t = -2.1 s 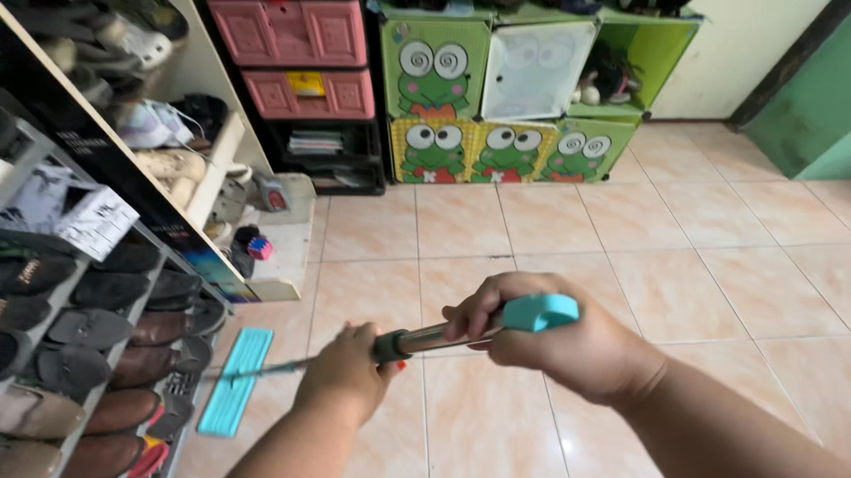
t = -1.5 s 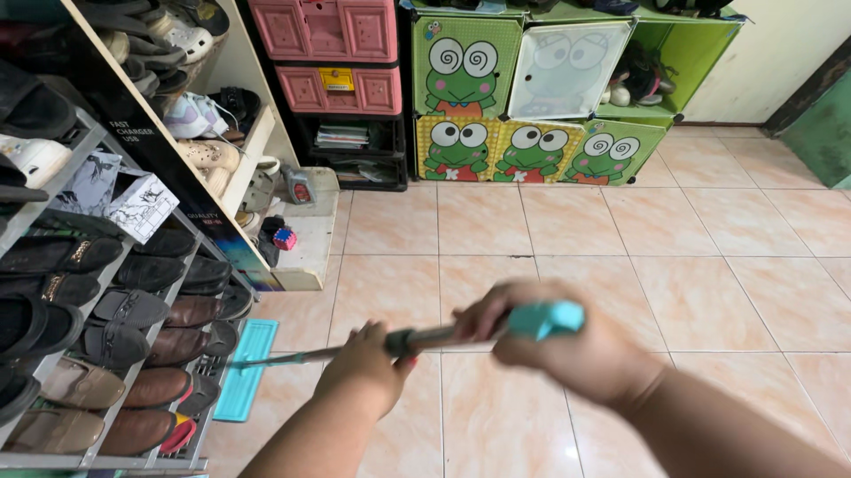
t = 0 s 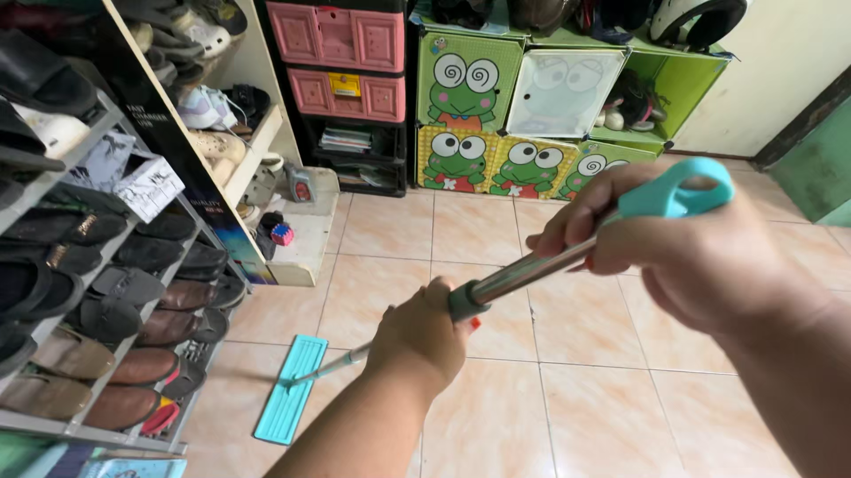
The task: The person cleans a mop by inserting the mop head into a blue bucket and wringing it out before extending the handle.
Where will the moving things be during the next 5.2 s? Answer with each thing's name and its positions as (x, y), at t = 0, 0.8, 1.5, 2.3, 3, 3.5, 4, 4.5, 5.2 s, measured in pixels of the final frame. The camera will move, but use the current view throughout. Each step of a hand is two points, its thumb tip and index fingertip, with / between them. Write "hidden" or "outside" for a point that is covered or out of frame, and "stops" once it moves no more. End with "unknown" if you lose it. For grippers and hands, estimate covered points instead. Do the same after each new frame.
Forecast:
turquoise flat mop with metal handle: (463, 303) (406, 357) (386, 379) (372, 317) (372, 343) (595, 441) (568, 464) outside outside
left hand: (461, 315)/(456, 314) (427, 356)/(407, 353) (391, 368)/(383, 371) (387, 335)/(372, 316) (383, 363)/(391, 340) (554, 451)/(564, 429) (548, 460)/(539, 429) outside/(525, 460) outside/(396, 475)
right hand: (606, 254)/(589, 239) (518, 358)/(496, 338) (477, 407)/(458, 387) (434, 347)/(422, 325) (444, 388)/(439, 361) outside outside outside outside

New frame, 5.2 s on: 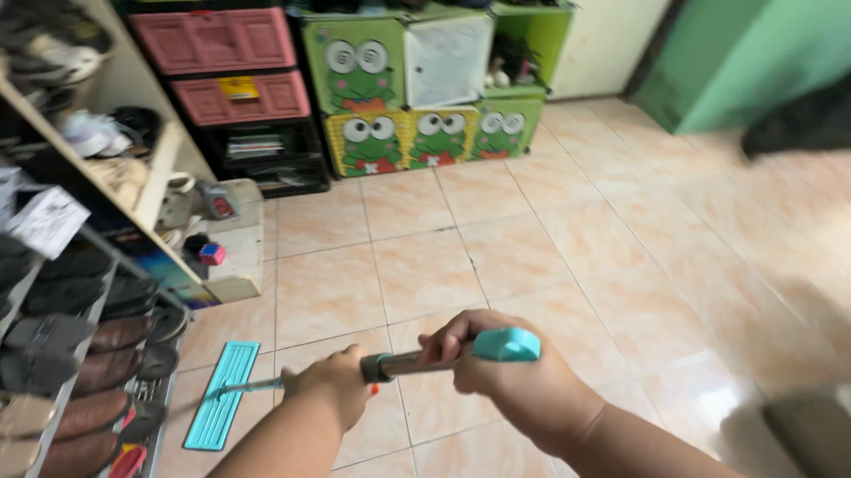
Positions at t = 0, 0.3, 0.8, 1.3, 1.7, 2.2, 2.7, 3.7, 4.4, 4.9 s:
turquoise flat mop with metal handle: (375, 368) (484, 322) (391, 353) (561, 319) (677, 300) (534, 314) (776, 266) outside (641, 300) outside
left hand: (371, 381)/(363, 368) (476, 345)/(473, 332) (390, 368)/(382, 352) (554, 343)/(527, 316) (660, 327)/(637, 305) (513, 335)/(501, 312) (748, 291)/(731, 274) outside (604, 318)/(595, 297) outside
right hand: (467, 376)/(454, 352) (627, 279)/(621, 265) (492, 339)/(488, 325) (754, 265)/(742, 244) outside (652, 323)/(646, 307) outside outside (769, 331)/(776, 317) outside

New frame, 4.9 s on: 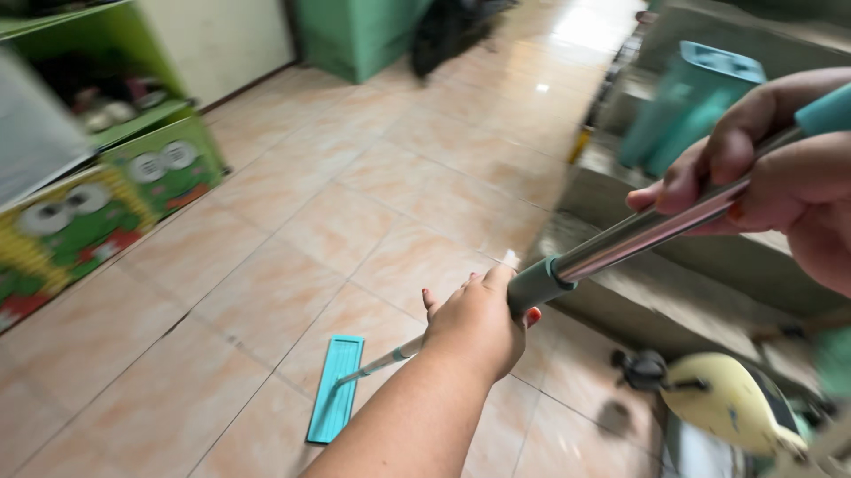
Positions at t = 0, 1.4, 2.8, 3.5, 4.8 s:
turquoise flat mop with metal handle: (535, 285) (544, 270) (494, 195) (307, 89) (457, 141)
left hand: (528, 312)/(514, 278) (518, 296)/(511, 280) (547, 243)/(540, 208) outside (464, 108)/(465, 106)
right hand: (749, 206)/(761, 193) (679, 247)/(679, 240) (580, 208)/(578, 201) (313, 149)/(304, 103) (454, 177)/(441, 160)

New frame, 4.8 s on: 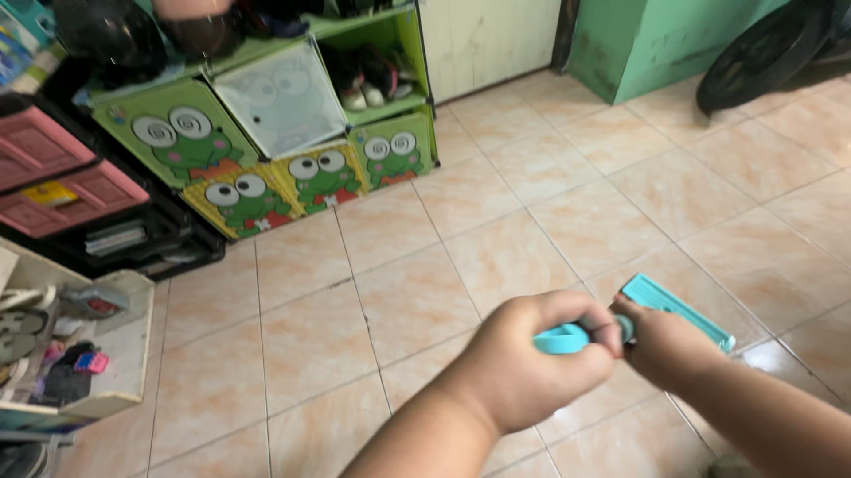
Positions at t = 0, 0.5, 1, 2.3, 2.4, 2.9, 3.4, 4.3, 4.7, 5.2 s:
turquoise flat mop with metal handle: (622, 328) (483, 308) (226, 426) outside outside outside outside outside outside outside
left hand: (610, 356)/(614, 353) (371, 244)/(391, 249) outside outside outside outside outside outside outside outside
right hand: (614, 339)/(609, 302) (501, 331)/(498, 307) (307, 409)/(316, 395) outside/(151, 473) outside/(203, 467) outside outside outside outside outside

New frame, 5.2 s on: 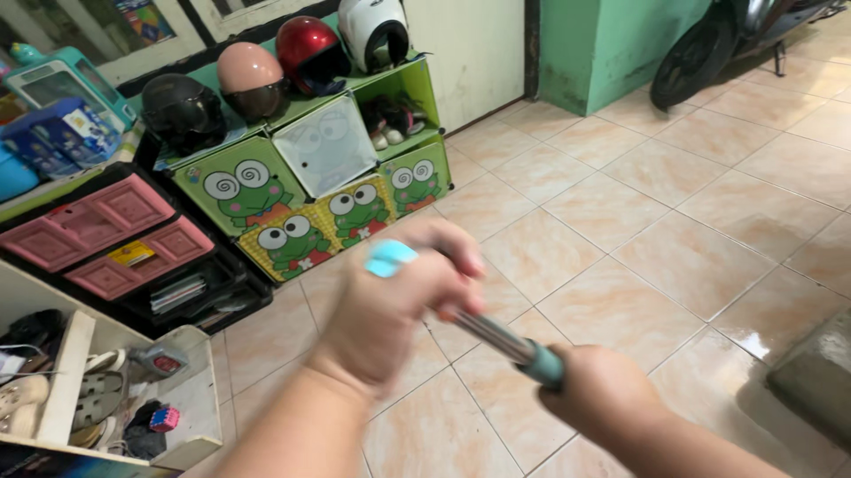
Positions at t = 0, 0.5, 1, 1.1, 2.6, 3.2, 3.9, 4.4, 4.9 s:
turquoise flat mop with metal handle: (544, 365) (678, 401) (612, 359) (613, 335) (730, 351) (709, 310) (724, 434) (765, 437) outside
left hand: (449, 275)/(468, 273) (649, 380)/(664, 389) (653, 336)/(668, 338) (657, 326)/(668, 326) (783, 353)/(765, 350) (772, 308)/(740, 310) (684, 427)/(683, 417) (755, 325)/(791, 305) outside
right hand: (548, 392)/(544, 370) (649, 399)/(649, 388) (608, 358)/(582, 347) (612, 349)/(595, 339) (704, 358)/(704, 331) (687, 331)/(685, 314) (697, 443)/(712, 417) (726, 444)/(744, 441) outside

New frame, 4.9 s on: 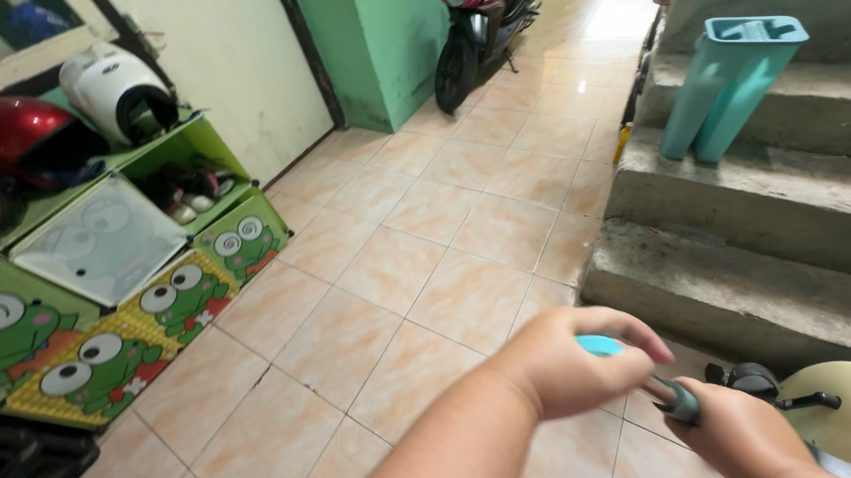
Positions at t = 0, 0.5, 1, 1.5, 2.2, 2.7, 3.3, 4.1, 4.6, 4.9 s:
turquoise flat mop with metal handle: (681, 402) (662, 407) (743, 437) (695, 424) (593, 447) outside outside outside outside outside
left hand: (642, 366)/(654, 365) (620, 321)/(637, 323) (723, 394)/(728, 389) (664, 386)/(654, 382) (524, 382)/(531, 380) (606, 467)/(608, 447) outside outside outside outside
right hand: (668, 418)/(672, 403) (641, 426)/(649, 409) (712, 448)/(711, 426) (671, 432)/(666, 419) (601, 470)/(600, 454) outside outside (616, 468)/(634, 450) (533, 452)/(550, 430) (508, 473)/(508, 457)

